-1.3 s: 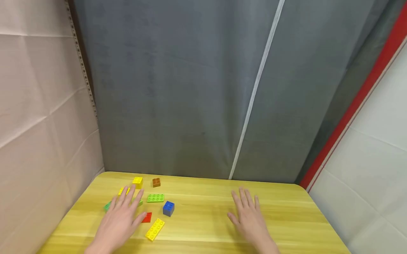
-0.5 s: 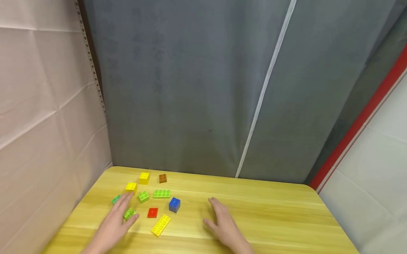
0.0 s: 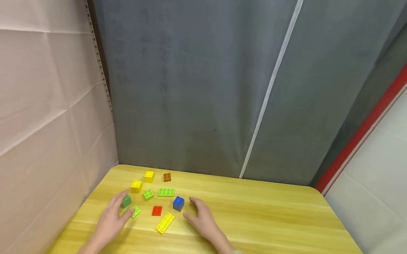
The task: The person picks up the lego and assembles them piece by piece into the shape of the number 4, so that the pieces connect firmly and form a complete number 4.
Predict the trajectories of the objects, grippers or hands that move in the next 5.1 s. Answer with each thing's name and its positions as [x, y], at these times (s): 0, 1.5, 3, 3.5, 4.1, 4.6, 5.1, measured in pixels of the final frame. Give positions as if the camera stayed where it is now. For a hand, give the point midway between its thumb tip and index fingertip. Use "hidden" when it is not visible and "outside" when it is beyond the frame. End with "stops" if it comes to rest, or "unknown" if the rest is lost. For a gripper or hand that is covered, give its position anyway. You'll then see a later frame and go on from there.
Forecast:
blue square lego brick: [178, 204] [196, 211] [210, 215] stops
dark green square lego brick: [126, 201] [124, 199] [124, 200] [136, 191] [168, 195] [187, 203] [202, 207]
left hand: [129, 201] [122, 200] [122, 199] [134, 192] [167, 196] [188, 205] [203, 210]
right hand: [186, 207] [195, 213] [210, 217] stops

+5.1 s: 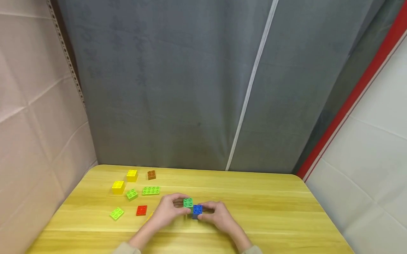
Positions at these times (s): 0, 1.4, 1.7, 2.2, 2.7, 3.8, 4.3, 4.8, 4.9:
dark green square lego brick: [188, 205] [197, 205] stops
left hand: [190, 207] [199, 206] stops

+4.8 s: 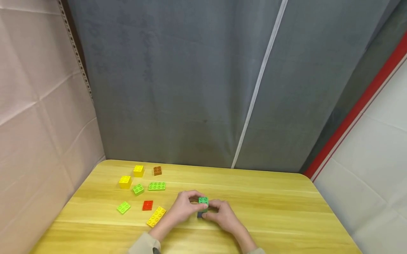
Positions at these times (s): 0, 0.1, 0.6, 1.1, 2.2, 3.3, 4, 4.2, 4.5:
left hand: [206, 204] [207, 204] [206, 203] [195, 197] [169, 197] [158, 193] [151, 193] [151, 194] [149, 191]

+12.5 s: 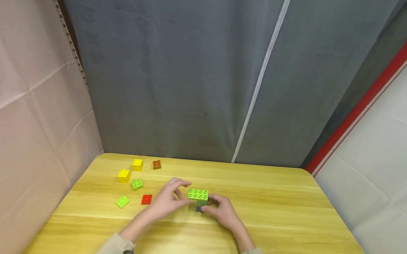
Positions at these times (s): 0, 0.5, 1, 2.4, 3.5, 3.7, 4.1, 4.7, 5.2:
left hand: [192, 195] [183, 204] [177, 211] [166, 210] [156, 216] [155, 216] [156, 217] [161, 214] [161, 215]

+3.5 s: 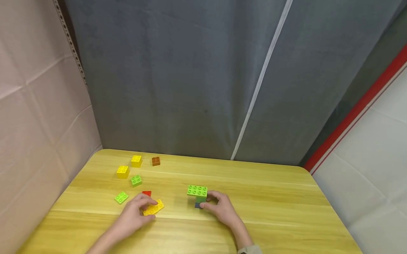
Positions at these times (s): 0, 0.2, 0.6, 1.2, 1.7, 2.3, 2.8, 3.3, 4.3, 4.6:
long yellow lego plate: [153, 207] [153, 207] [155, 208] [159, 206] [159, 207] [164, 204] [167, 203] [172, 201] [186, 192] [189, 190]
left hand: [155, 213] [155, 213] [156, 214] [160, 211] [161, 212] [165, 207] [169, 206] [175, 204] [188, 194] [189, 192]

